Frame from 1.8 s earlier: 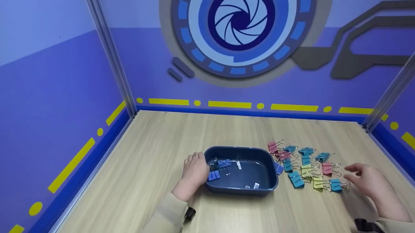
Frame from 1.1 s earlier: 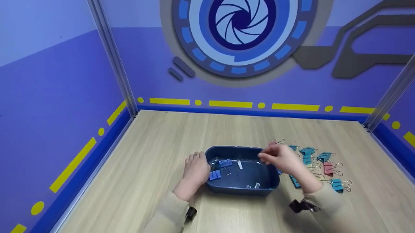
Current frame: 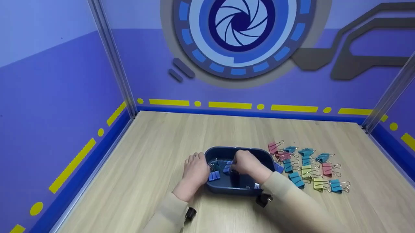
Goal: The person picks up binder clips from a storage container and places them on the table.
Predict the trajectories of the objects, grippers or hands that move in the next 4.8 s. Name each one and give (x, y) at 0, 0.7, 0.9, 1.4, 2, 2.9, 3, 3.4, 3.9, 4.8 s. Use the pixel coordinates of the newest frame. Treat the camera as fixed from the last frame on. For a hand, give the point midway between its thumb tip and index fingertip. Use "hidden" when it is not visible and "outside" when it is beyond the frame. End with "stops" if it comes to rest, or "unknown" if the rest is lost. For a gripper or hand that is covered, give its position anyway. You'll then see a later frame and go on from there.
blue binder clip: (228, 168) (230, 170) (231, 170) (232, 167) (240, 162) (288, 172) (289, 176) (281, 184) stops
right hand: (236, 170) (236, 170) (237, 169) (239, 166) (248, 162) (294, 173) (295, 176) (288, 185) (289, 183) (276, 163)

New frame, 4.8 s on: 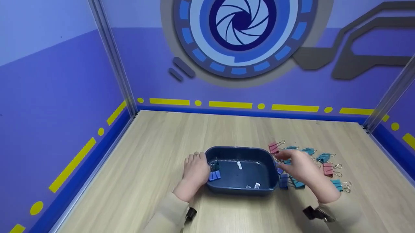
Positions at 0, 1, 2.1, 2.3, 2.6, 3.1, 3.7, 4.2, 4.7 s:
teal binder clip: (215, 166) (215, 166) (230, 171) (231, 170) (231, 171) (231, 170) (234, 164) (252, 160) (277, 171)
right hand: (277, 163) (221, 165) (236, 167) (236, 170) (235, 172) (236, 171) (240, 165) (259, 161) (283, 173)

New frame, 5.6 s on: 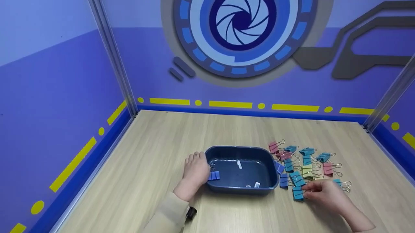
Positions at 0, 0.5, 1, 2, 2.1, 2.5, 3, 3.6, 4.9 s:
right hand: (305, 194) (303, 190) (303, 190) (266, 168) (257, 168) (231, 170) (219, 173) (224, 171) (222, 171)

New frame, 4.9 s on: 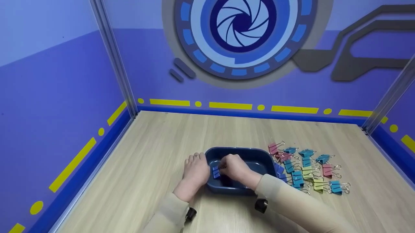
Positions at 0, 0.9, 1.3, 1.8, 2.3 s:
blue binder clip: (216, 172) (229, 161) (247, 160) (277, 168) (311, 184)
right hand: (221, 172) (236, 162) (254, 161) (284, 169) (317, 186)

